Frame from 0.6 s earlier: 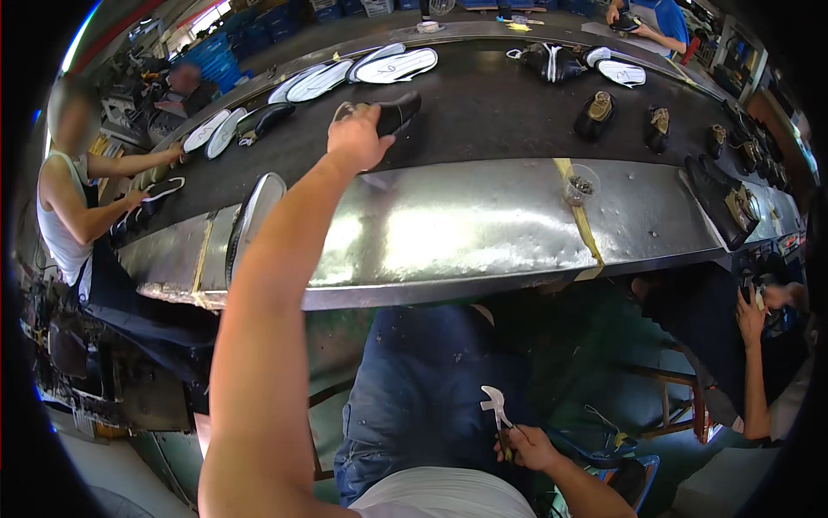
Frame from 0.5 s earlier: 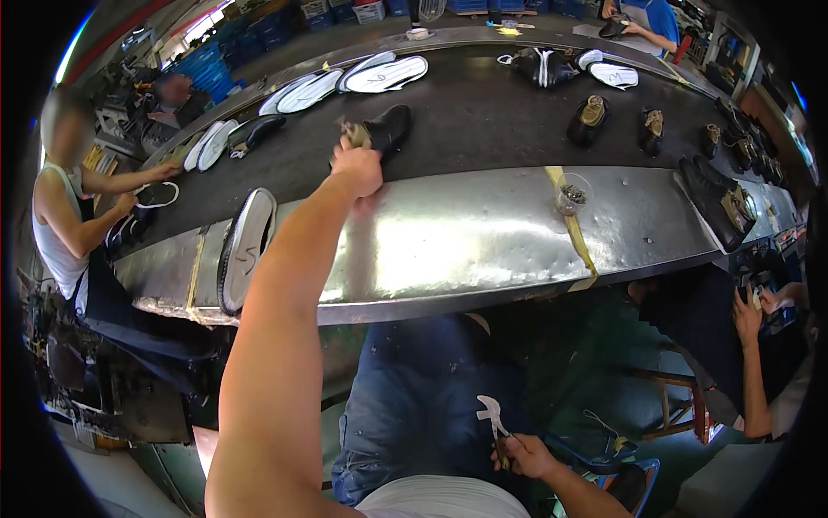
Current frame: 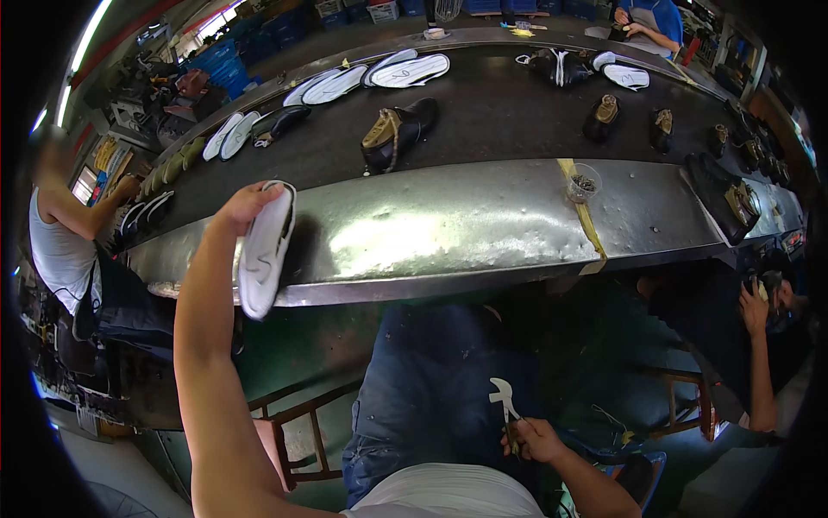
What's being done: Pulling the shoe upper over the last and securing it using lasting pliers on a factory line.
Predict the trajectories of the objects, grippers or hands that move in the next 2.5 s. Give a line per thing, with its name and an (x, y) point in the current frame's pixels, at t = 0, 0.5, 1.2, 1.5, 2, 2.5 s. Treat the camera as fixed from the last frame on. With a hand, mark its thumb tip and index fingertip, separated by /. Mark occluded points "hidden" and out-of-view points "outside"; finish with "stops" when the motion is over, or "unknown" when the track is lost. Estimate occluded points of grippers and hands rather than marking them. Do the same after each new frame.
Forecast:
black shoe with white insole marked 5: (267, 249) (429, 417) (420, 420) (425, 419) (423, 412) (476, 405)
metal lasting pliers: (508, 411) (495, 419) (461, 404) (460, 407) (463, 387) hidden
left hand: (282, 185)/(287, 189) (429, 379)/(423, 348) (418, 385)/(422, 358) (420, 379)/(422, 358) (415, 396)/(410, 352) (421, 382)/(417, 378)
right hand: (519, 421)/(504, 433) (495, 451)/(497, 445) (463, 426)/(466, 415) (475, 431)/(479, 418) (456, 422)/(473, 407) (486, 424)/(483, 406)

